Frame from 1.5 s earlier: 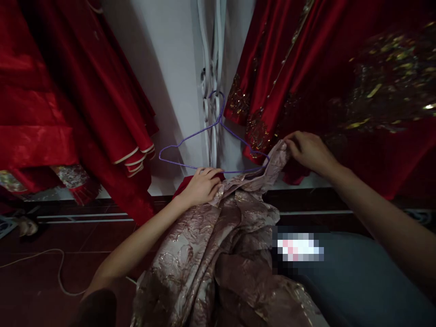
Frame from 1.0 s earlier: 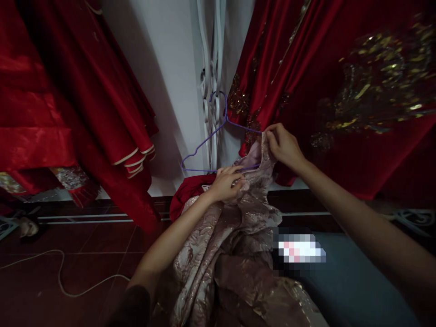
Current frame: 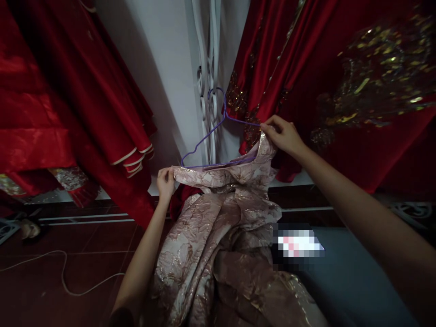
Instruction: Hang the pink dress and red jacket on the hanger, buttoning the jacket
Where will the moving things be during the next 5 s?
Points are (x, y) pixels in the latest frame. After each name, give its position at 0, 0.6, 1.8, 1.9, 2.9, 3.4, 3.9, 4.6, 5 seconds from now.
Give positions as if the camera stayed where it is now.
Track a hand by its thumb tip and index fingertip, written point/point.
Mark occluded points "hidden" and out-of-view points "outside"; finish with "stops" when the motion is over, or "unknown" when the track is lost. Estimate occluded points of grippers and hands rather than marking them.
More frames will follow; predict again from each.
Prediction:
red jacket: (184, 196) (184, 196) (179, 187) (175, 181) (192, 170) (184, 169) (192, 161) (220, 150) (221, 151)
left hand: (172, 168)/(174, 168) (186, 164)/(187, 163) (182, 167)/(178, 166) (178, 146)/(174, 145) (215, 118)/(209, 129) (203, 123)/(202, 134) (205, 123)/(203, 129) (200, 131)/(198, 130) (204, 133)/(202, 132)
right hand: (262, 127)/(265, 130) (257, 129)/(262, 134) (255, 133)/(259, 136) (256, 134)/(259, 136) (246, 133)/(255, 140) (210, 146)/(204, 148) (220, 147)/(216, 142) (304, 140)/(296, 132) (252, 141)/(255, 145)

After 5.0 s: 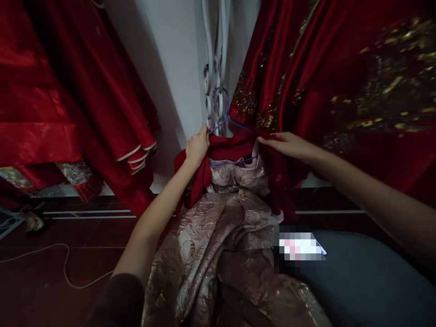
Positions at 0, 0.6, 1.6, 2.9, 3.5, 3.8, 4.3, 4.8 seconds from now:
red jacket: (228, 151) (224, 148) (223, 156) (225, 156) (223, 158) stops
purple wire hanger: (229, 136) (227, 115) stops
left hand: (210, 132)/(207, 131) (202, 134)/(203, 133) (221, 173)/(221, 169) (228, 172)/(229, 172) (220, 183)/(213, 172) (230, 185)/(229, 173) (220, 185)/(219, 177) (214, 191)/(213, 188)
right hand: (259, 141)/(261, 146) (240, 159)/(243, 155) (230, 171)/(228, 164) (232, 175)/(228, 162) (235, 181)/(234, 166) (244, 174)/(242, 167) (231, 182)/(226, 172) (213, 195)/(217, 184)

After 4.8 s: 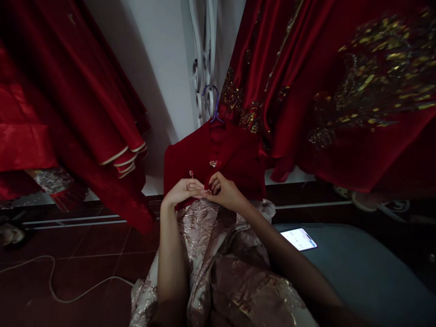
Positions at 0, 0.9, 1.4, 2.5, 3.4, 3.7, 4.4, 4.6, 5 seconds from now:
left hand: (206, 193)/(205, 189) (195, 184)/(194, 178) (196, 182)/(193, 177) (195, 180)/(195, 177) (201, 193)/(198, 188) (208, 193)/(207, 187) (204, 198)/(208, 195) stops
right hand: (205, 196)/(210, 185) (203, 179)/(203, 175) (200, 178)/(199, 175) (200, 178)/(200, 176) (227, 196)/(223, 193) (224, 192)/(225, 188) (223, 193)/(222, 187) (225, 194)/(224, 190) (212, 191)/(212, 189)

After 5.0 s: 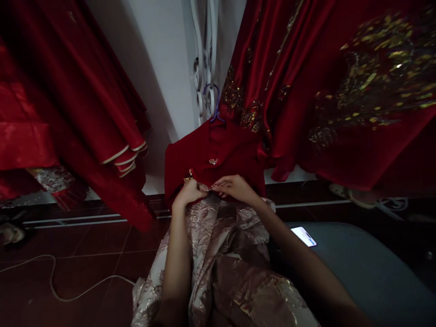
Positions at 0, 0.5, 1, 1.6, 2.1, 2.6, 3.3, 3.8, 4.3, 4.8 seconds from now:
left hand: (206, 196)/(208, 192) (208, 195)/(207, 193) (206, 198)/(203, 195) (211, 197)/(206, 193) (212, 195)/(206, 193) (212, 193)/(208, 191) (193, 177)/(195, 176) (196, 177)/(196, 179) (219, 168)/(219, 163) (222, 164)/(220, 162)
right hand: (213, 190)/(213, 188) (212, 190)/(211, 188) (215, 188)/(214, 184) (215, 193)/(215, 189) (215, 191)/(215, 188) (215, 191)/(215, 189) (224, 193)/(224, 191) (224, 198)/(223, 195) (241, 200)/(240, 198) (254, 198)/(248, 196)

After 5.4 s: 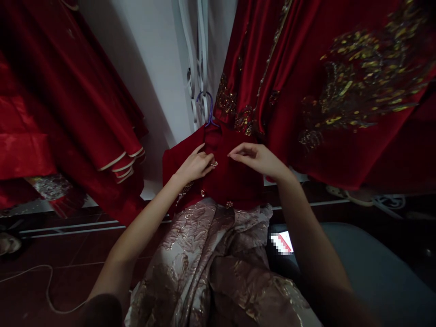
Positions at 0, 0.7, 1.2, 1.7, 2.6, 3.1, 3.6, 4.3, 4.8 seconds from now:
pink brocade dress: (215, 262) (215, 262) (215, 262) (215, 262) (215, 262) (217, 246) (217, 247) (216, 254) (213, 255)
red jacket: (217, 167) (218, 167) (220, 168) (217, 170) (209, 156) (174, 200) (170, 196) stops
purple wire hanger: (210, 117) (210, 117) (210, 117) (210, 117) (210, 117) (210, 117) (214, 140) (210, 143) (210, 143)
left hand: (214, 167)/(214, 165) (211, 166)/(210, 167) (216, 167)/(217, 167) (210, 161)/(212, 153) (166, 151)/(168, 154) (180, 186)/(178, 177) (182, 152)/(181, 154) (212, 169)/(212, 170) (211, 187)/(212, 188)
right hand: (233, 159)/(230, 158) (241, 173)/(238, 173) (243, 172)/(240, 171) (212, 143)/(212, 140) (248, 140)/(253, 151) (268, 144)/(266, 147) (271, 142)/(268, 140) (255, 157)/(253, 156) (288, 147)/(286, 146)

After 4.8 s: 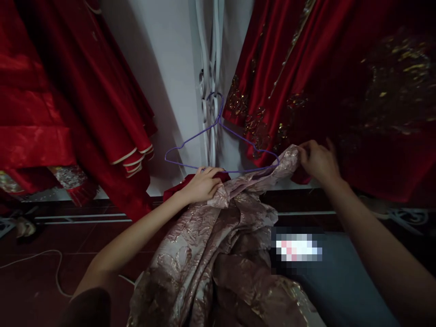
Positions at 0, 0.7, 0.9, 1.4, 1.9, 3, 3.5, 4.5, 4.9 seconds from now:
pink brocade dress: (219, 253) (224, 248) (228, 247) (221, 246) stops
red jacket: (178, 189) (178, 189) (178, 189) (178, 189) (178, 189) (177, 189) (196, 169) (197, 164) (203, 159)
left hand: (219, 186)/(219, 188) (236, 182)/(238, 183) (241, 174)/(243, 177) (173, 169)/(175, 169) (178, 157)/(180, 157) (180, 162)/(180, 166) (214, 118)/(213, 120) (202, 131)/(199, 141) (199, 137)/(197, 145)
right hand: (300, 151)/(298, 150) (275, 135)/(272, 133) (267, 135)/(262, 131) (264, 134)/(263, 133) (264, 135)/(261, 135) (259, 136)/(259, 140) (253, 143)/(258, 150) (225, 155)/(230, 144) (253, 138)/(250, 132)

